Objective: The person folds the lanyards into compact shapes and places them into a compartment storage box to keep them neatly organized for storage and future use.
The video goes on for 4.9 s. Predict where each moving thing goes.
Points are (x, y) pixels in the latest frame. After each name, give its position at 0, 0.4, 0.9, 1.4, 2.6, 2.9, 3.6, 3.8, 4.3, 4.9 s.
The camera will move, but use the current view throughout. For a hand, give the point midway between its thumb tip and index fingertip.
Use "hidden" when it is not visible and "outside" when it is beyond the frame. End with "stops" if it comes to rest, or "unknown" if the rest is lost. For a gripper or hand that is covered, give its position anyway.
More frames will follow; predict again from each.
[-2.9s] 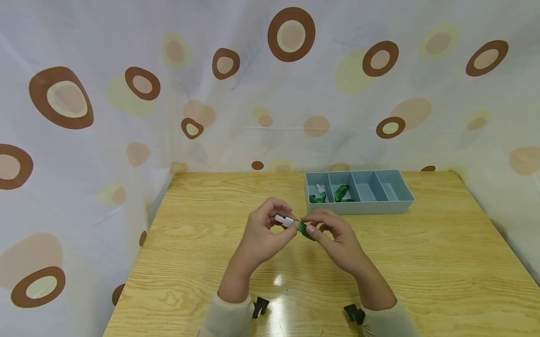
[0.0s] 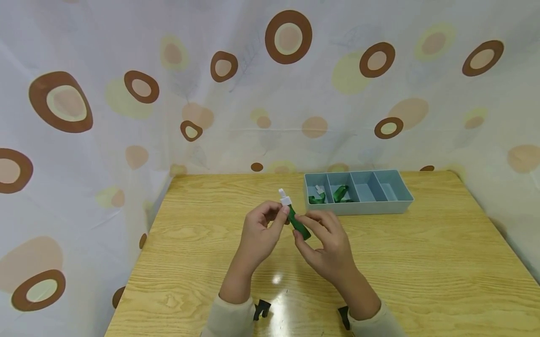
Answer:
green lanyard with white clip: (294, 217) (291, 214) (285, 215) (289, 222) (295, 219) (297, 219) (301, 222) (300, 221) (300, 221) (304, 223)
left hand: (295, 210) (292, 207) (286, 204) (291, 209) (299, 215) (300, 217) (303, 224) (302, 222) (302, 221) (308, 230)
right hand: (300, 222) (302, 228) (299, 244) (301, 251) (303, 238) (304, 237) (307, 235) (309, 227) stops

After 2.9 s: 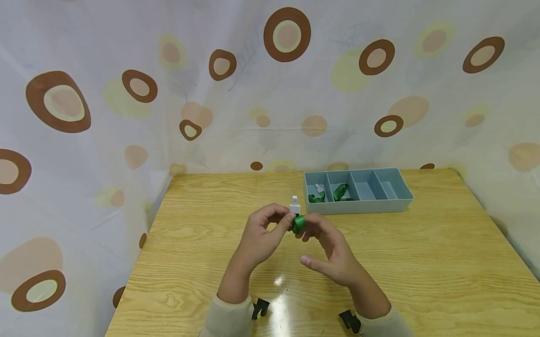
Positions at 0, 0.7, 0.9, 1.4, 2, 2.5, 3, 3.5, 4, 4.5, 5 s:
left hand: (300, 216) (303, 223) (302, 221) (302, 221) (308, 230) (305, 226) (298, 219) stops
right hand: (304, 236) (306, 234) (309, 226) (311, 223) (312, 225) (308, 229) (327, 211) (365, 190) (388, 188) (392, 192) (393, 191)

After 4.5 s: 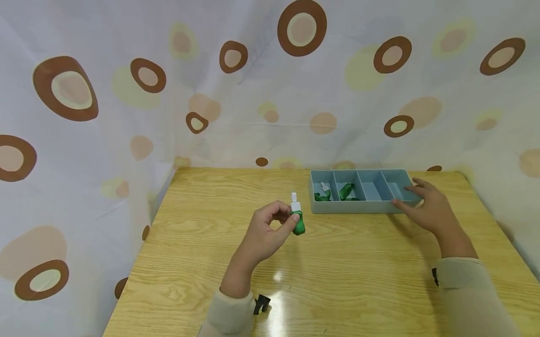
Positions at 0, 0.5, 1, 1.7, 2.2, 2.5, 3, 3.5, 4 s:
green lanyard with white clip: (298, 217) (297, 216) (308, 213) (342, 194) (366, 191) (370, 185) (380, 186) (377, 186) (374, 190)
left hand: (303, 217) (302, 217) (313, 214) (346, 197) (369, 193) (375, 185) (380, 186) (381, 191) (375, 190)

